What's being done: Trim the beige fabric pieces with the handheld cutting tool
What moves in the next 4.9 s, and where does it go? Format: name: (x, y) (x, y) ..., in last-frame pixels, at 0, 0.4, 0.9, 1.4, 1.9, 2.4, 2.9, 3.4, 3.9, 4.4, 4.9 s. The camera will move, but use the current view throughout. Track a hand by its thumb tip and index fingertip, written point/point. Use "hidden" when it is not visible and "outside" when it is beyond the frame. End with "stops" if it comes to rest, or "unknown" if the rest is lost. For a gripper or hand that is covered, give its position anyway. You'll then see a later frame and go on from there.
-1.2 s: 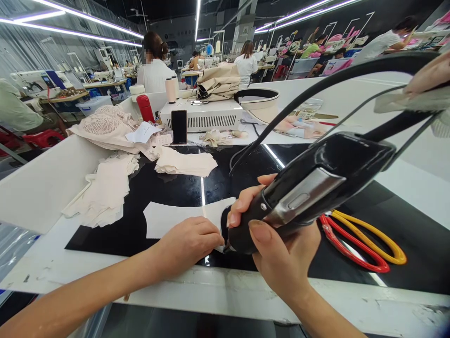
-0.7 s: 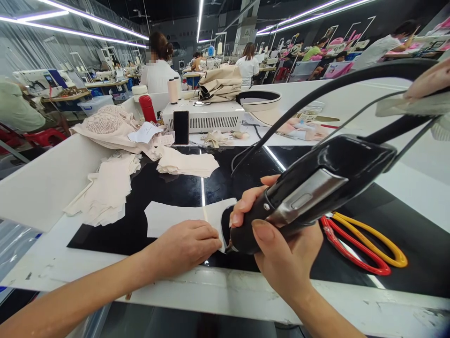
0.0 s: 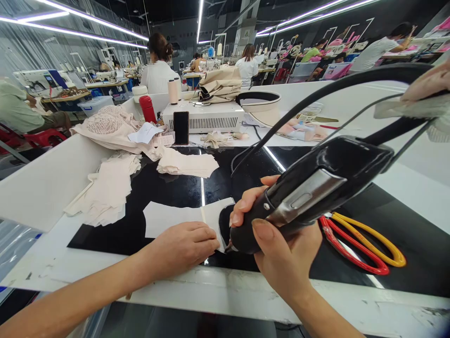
black handheld cutting tool: (312, 192) (310, 193) (312, 190) (304, 188) (300, 189) (298, 191) (354, 170) (321, 176) (319, 175) (315, 177) (313, 178)
beige fabric piece: (186, 220) (186, 220) (183, 221) (185, 220) (186, 220) (186, 220) (187, 237) (184, 239) (179, 234) stops
left hand: (214, 248)/(219, 249) (215, 249)/(219, 249) (209, 247)/(215, 250) (214, 249)/(219, 250) (215, 249)/(220, 250) (216, 251)/(221, 248) (210, 279)/(214, 276) (235, 240)/(237, 243) (238, 238)/(231, 241) (236, 230)/(230, 241) (236, 232)/(231, 242)
right hand: (249, 211)/(265, 185) (251, 211)/(264, 185) (249, 211)/(265, 182) (248, 209)/(262, 183) (246, 203)/(259, 183) (244, 204)/(257, 182) (284, 179)/(303, 163) (271, 181)/(283, 173) (273, 181)/(285, 166) (266, 182)/(281, 175) (266, 184)/(285, 179)

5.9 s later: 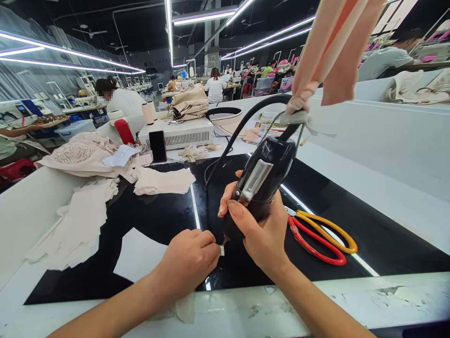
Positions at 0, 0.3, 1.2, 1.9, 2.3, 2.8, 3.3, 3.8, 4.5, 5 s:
black handheld cutting tool: (258, 187) (256, 188) (258, 195) (259, 191) (255, 184) (236, 188) (243, 187) (251, 186) (255, 192) (252, 200)
beige fabric piece: (157, 263) (157, 263) (154, 263) (148, 263) (141, 262) (138, 260) (138, 261) (137, 262) (136, 262) (152, 283)
left hand: (217, 243)/(214, 257) (218, 246)/(215, 259) (214, 252)/(215, 258) (202, 257)/(206, 265) (199, 260)/(206, 264) (200, 258)/(206, 265) (199, 259)/(206, 264) (198, 259)/(203, 266) (199, 259)/(202, 266) (195, 243)/(198, 246)
right hand: (223, 196)/(239, 191) (222, 198)/(236, 193) (225, 205)/(237, 200) (222, 204)/(234, 191) (219, 196)/(232, 178) (201, 201)/(215, 183) (207, 200)/(221, 181) (216, 197)/(229, 180) (215, 208)/(228, 185) (215, 217)/(228, 190)

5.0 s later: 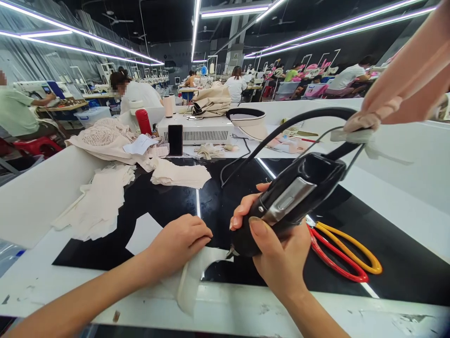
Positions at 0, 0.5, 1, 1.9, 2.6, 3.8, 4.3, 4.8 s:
black handheld cutting tool: (288, 202) (291, 204) (291, 207) (291, 208) (286, 200) (284, 200) (258, 186) (250, 182)
beige fabric piece: (176, 266) (183, 264) (183, 264) (171, 236) (172, 235) (171, 234) stops
left hand: (207, 237)/(210, 241) (218, 232)/(215, 229) (199, 210)/(208, 218) (190, 246)/(203, 248) (185, 246)/(201, 251) (214, 307)/(212, 255) (218, 310)/(213, 256) (218, 312)/(213, 258)
right hand: (247, 214)/(258, 189) (246, 212)/(259, 195) (243, 214)/(259, 203) (243, 218)/(255, 195) (240, 205)/(256, 189) (237, 208)/(251, 191) (222, 197)/(235, 182) (214, 191)/(228, 176)

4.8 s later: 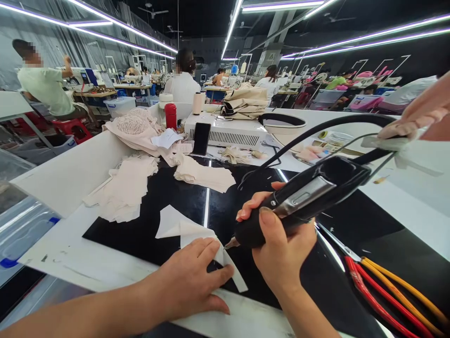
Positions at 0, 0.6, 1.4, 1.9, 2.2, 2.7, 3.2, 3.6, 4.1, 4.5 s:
black handheld cutting tool: (304, 199) (311, 206) (303, 197) (327, 208) (345, 216) (384, 234) (344, 230) (337, 232) stops
beige fabric piece: (193, 234) (193, 230) (192, 233) (188, 226) (186, 226) (209, 243) (209, 246) (205, 249) (202, 258) (202, 253)
left hand: (231, 323)/(231, 267) (227, 308)/(227, 262) (227, 314)/(225, 268) (216, 256)/(217, 246) (200, 242)/(207, 243) (199, 248)/(204, 250) (202, 251)/(205, 251) (200, 257)/(202, 258) (224, 280)/(222, 287) (221, 275)/(223, 272)
right hand: (256, 201)/(271, 187) (258, 210)/(276, 194) (253, 199)/(271, 186) unknown

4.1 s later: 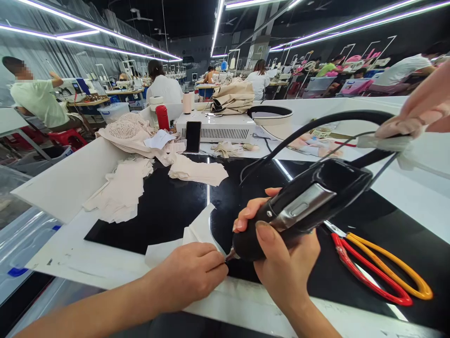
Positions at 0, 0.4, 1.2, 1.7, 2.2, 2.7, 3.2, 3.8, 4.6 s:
black handheld cutting tool: (304, 207) (304, 207) (295, 192) (289, 186) (283, 191) (291, 195) (291, 199) stops
beige fabric piece: (191, 244) (191, 240) (194, 238) (195, 237) (196, 250) (195, 261) (189, 264) (189, 264) (192, 267)
left hand: (220, 268)/(220, 274) (218, 263)/(220, 260) (210, 258)/(223, 257) (211, 260)/(223, 258) (223, 284)/(226, 262) (209, 274)/(215, 254) (199, 233)/(211, 233) (197, 233)/(203, 233) (209, 270)/(214, 264)
right hand: (250, 213)/(267, 195) (251, 214)/(266, 197) (247, 200)/(262, 185) (244, 193)/(259, 180) (239, 199)/(252, 184) (243, 206)/(256, 189) (243, 210)/(257, 192) stops

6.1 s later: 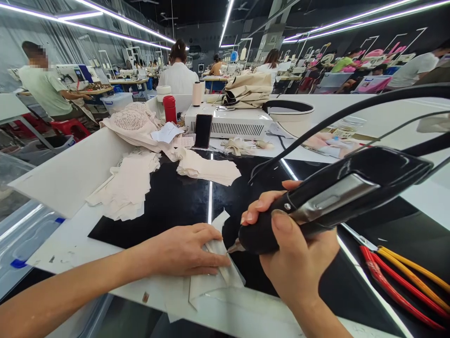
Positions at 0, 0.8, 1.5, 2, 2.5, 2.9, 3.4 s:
black handheld cutting tool: (333, 198) (326, 198) (321, 204) (318, 205) (309, 193) (306, 186) (292, 181)
beige fabric piece: (199, 277) (202, 279) (201, 274) (202, 276) (206, 279) stops
left hand: (220, 271)/(228, 262) (216, 230)/(225, 234) (201, 232)/(215, 234) (201, 251)/(219, 252) (206, 253)/(223, 252) stops
right hand: (268, 202)/(284, 187) (267, 208)/(281, 187) (267, 211)/(282, 192) (262, 211)/(276, 190) (261, 198)/(274, 181) (256, 192)/(272, 177) (247, 183)/(265, 172)

